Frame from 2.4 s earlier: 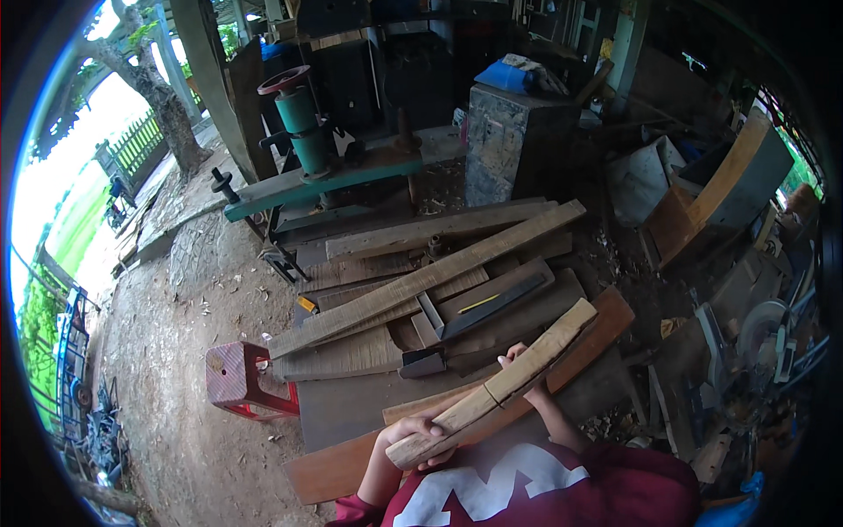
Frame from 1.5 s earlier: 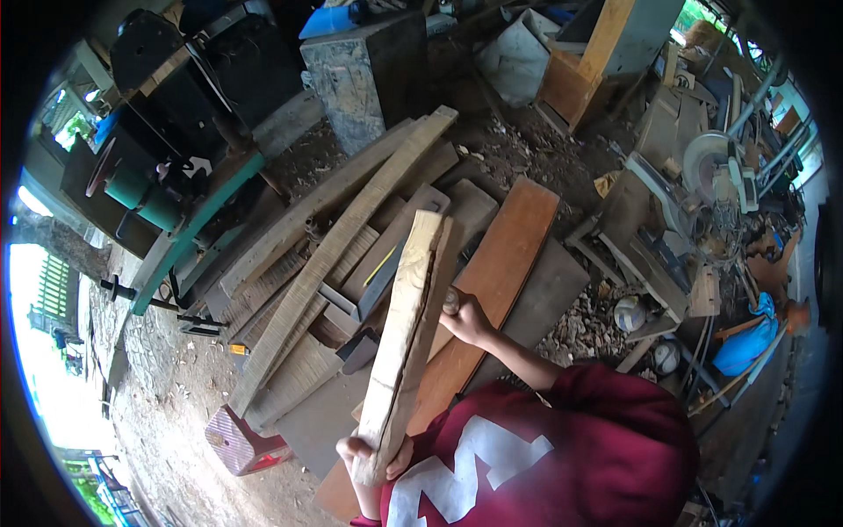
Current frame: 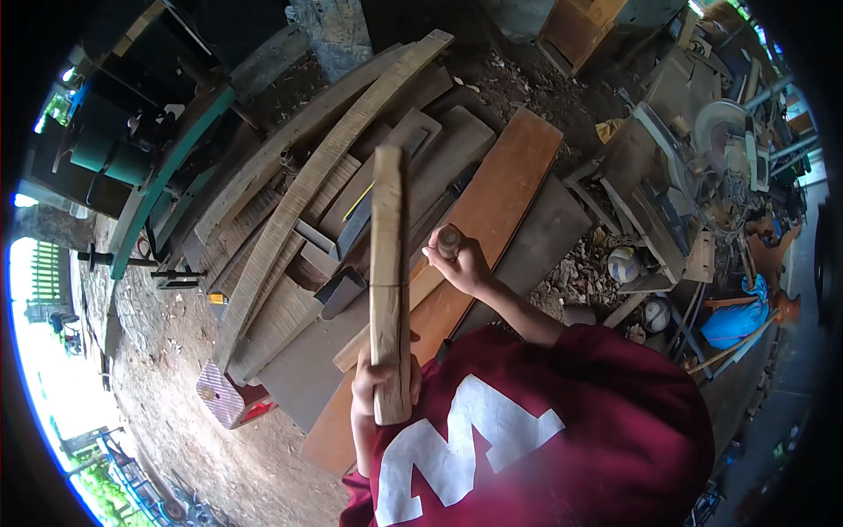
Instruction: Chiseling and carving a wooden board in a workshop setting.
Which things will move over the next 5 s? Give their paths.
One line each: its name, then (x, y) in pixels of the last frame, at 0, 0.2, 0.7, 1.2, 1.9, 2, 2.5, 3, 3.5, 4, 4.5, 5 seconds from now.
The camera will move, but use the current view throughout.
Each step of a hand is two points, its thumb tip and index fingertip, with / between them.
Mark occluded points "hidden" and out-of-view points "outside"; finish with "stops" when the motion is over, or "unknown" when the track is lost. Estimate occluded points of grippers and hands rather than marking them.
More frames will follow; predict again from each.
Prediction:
thick pale wooden club: (389, 282) (419, 287) (445, 288) (425, 267) (443, 280) (471, 293) (439, 300) (420, 303) (398, 295) (331, 354) (381, 366) (381, 367)
wooden-handled chisel: (447, 242) (456, 246) (460, 247) (464, 248) (459, 236) (459, 235) (415, 269) (427, 256) (442, 242) (456, 235) (429, 303) (409, 325)
left hand: (384, 384)/(411, 343) (384, 421)/(425, 366) (384, 421)/(432, 370) (379, 396)/(431, 358) (385, 384)/(446, 363) (394, 400)/(450, 372) (381, 427)/(425, 383) (378, 407)/(418, 382) (363, 384)/(402, 365) (342, 408)/(358, 395) (380, 417)/(378, 413) (386, 411)/(382, 410)
right hand: (425, 253)/(434, 249) (429, 253)/(437, 248) (434, 258)/(438, 254) (434, 252)/(442, 247) (443, 250)/(446, 246) (436, 256)/(439, 250) (424, 274)/(426, 267) (433, 262)/(442, 266) (426, 255)/(431, 250) (435, 237)/(445, 233) (409, 321)/(419, 306) (392, 330)/(407, 319)

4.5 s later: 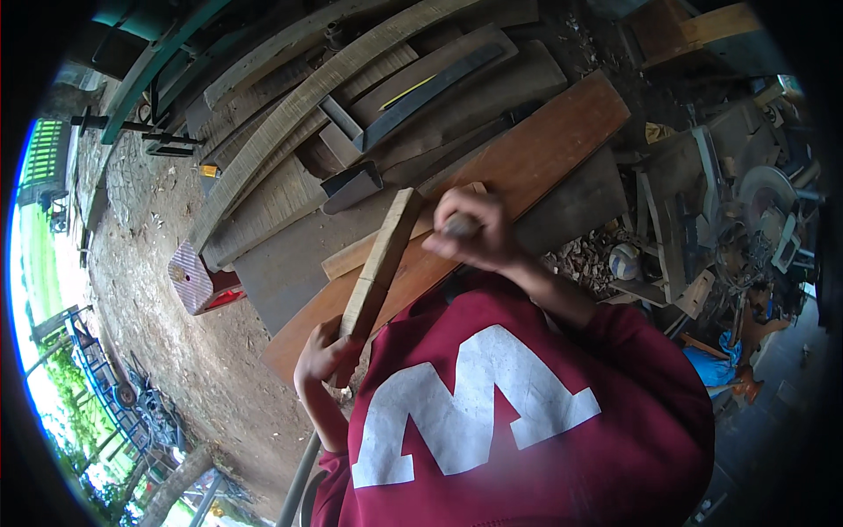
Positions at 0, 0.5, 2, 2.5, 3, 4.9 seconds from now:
wooden-handled chisel: (458, 227) (427, 245) (522, 185) (519, 179) (515, 179) (510, 187)
left hand: (359, 339)/(356, 333) (366, 334)/(360, 330) (379, 335)/(371, 323) stops
right hand: (431, 240)/(445, 227) (406, 245)/(425, 238) (565, 162)/(542, 180) (556, 153)/(533, 170) (559, 153)/(534, 168) (549, 167)/(527, 180)

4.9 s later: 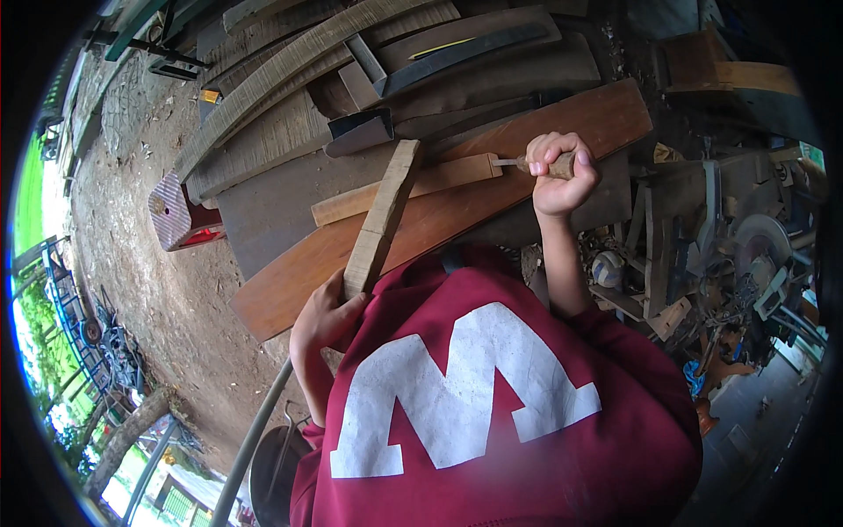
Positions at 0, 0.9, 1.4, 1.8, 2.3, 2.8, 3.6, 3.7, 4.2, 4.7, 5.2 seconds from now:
thick pale wooden club: (377, 233) (376, 233) (431, 160) (533, 237) (576, 261) (554, 211) (507, 239) (490, 225) (482, 206) (503, 210) (489, 217)
wooden-handled chisel: (535, 163) (529, 153) (548, 150) (534, 140) (531, 165) (523, 152) (532, 153) (529, 150) hidden hidden hidden
left hand: (364, 295)/(355, 274) (360, 297)/(353, 273) (345, 308)/(395, 260) (381, 339)/(442, 301) (372, 348)/(460, 332) (394, 339)/(471, 307) (352, 329)/(465, 213) (352, 304)/(459, 227) (395, 306)/(455, 240) (400, 314)/(477, 257) (398, 307)/(460, 242)
right hand: (579, 153)/(553, 161) (564, 131)/(536, 147) (521, 120)/(532, 142) (505, 115)/(517, 131) (502, 137)/(512, 154) (502, 134)/(509, 146) (500, 127)/(515, 141) (497, 126)/(511, 140) (491, 126)/(504, 140) (493, 130)/(499, 129) (474, 138)/(491, 145)

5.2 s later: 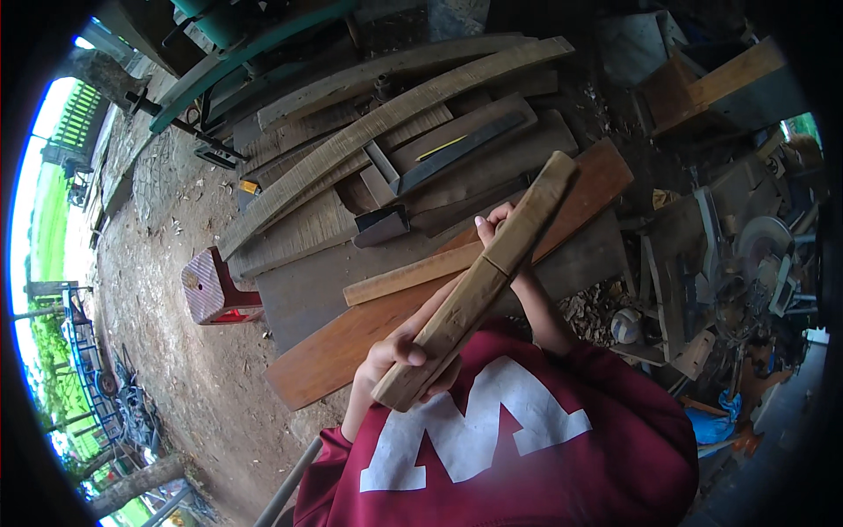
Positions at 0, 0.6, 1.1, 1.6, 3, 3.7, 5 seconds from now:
thick pale wooden club: (485, 279) (459, 258) (504, 287) (494, 264) (518, 271) (496, 252) (509, 294)
left hand: (418, 354)/(466, 304) (377, 350)/(447, 316) (370, 371)/(451, 334) (357, 375)/(447, 310) (399, 365)/(479, 327) (447, 338)/(497, 309) (470, 335)/(498, 290)
right hand: (473, 220)/(487, 224) (484, 221)/(492, 224) (493, 206)/(503, 216) (509, 212)/(508, 208) (507, 207)/(516, 217) (504, 212)/(509, 204) (485, 225)/(495, 229)

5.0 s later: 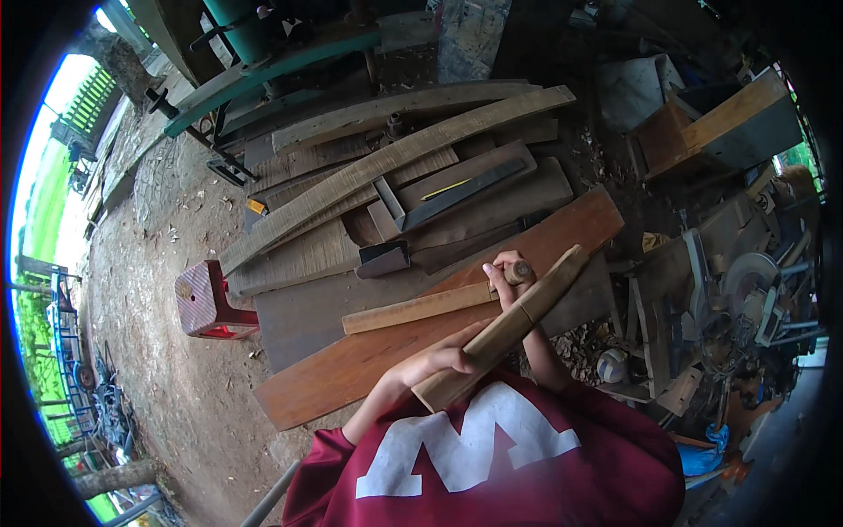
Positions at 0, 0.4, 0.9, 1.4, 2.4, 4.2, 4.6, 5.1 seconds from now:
thick pale wooden club: (507, 329) (507, 305) (493, 299) (496, 304) (485, 298) (431, 283) (409, 341) (425, 330)
wooden-handled chisel: (515, 274) hidden hidden hidden hidden (522, 276) (518, 290) (538, 321)
left hand: (470, 365)/(496, 326) (440, 382)/(488, 366) (427, 355)/(477, 334) (438, 357)/(480, 331) (436, 363)/(473, 345) (423, 357)/(440, 335) (415, 387)/(396, 385) (433, 369)/(410, 368)
right hand: (486, 266)/(495, 270) (503, 269)/(508, 272) (504, 267)/(510, 262) (493, 261)/(499, 264) (497, 259)/(502, 253) (497, 266)/(507, 274) (521, 280)/(529, 288) (556, 337)/(543, 316)

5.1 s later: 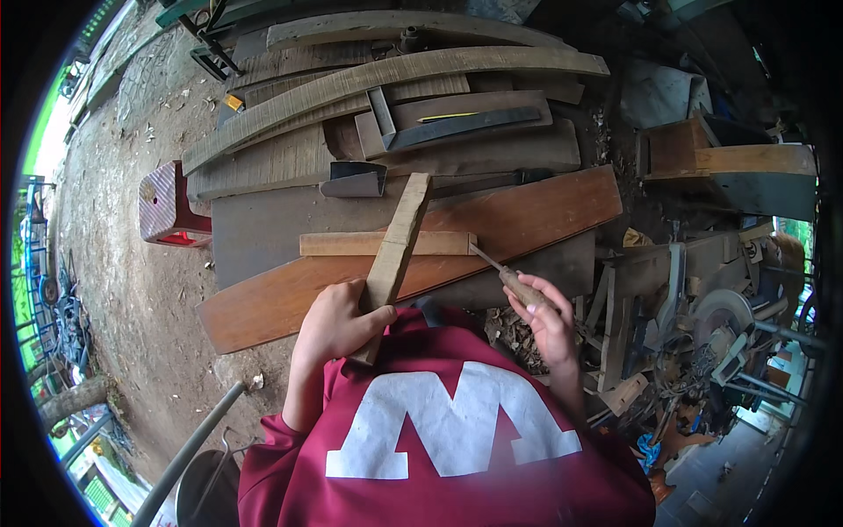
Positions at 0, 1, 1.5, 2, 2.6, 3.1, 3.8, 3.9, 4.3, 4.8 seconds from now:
thick pale wooden club: (390, 266) (398, 265) (402, 292) (399, 294) (396, 294) (397, 295) (399, 299) (398, 300) (397, 287) (409, 186)
wooden-handled chisel: (516, 283) (498, 207) (511, 226) (507, 231) (500, 245) (499, 248) (507, 229) (508, 227) (509, 221) (507, 217)
short light-brown wooden slat: (382, 244) (382, 244) (365, 237) stops
left hand: (391, 313)/(365, 306) (409, 317)/(376, 310) (395, 338)/(365, 330) (390, 342)/(362, 333) (385, 343)/(362, 332) (384, 347)/(364, 331) (391, 346)/(363, 336) (391, 346)/(365, 336) (384, 333)/(363, 320) (383, 292)/(394, 244)
right hand: (532, 306)/(523, 280) (492, 198)/(491, 199) (509, 216)/(509, 221) (504, 224)/(507, 224) (493, 239)/(499, 233) (494, 241)/(499, 234) (511, 219)/(511, 210) (513, 218)/(514, 207) (510, 210)/(512, 203) (500, 205)/(501, 196)

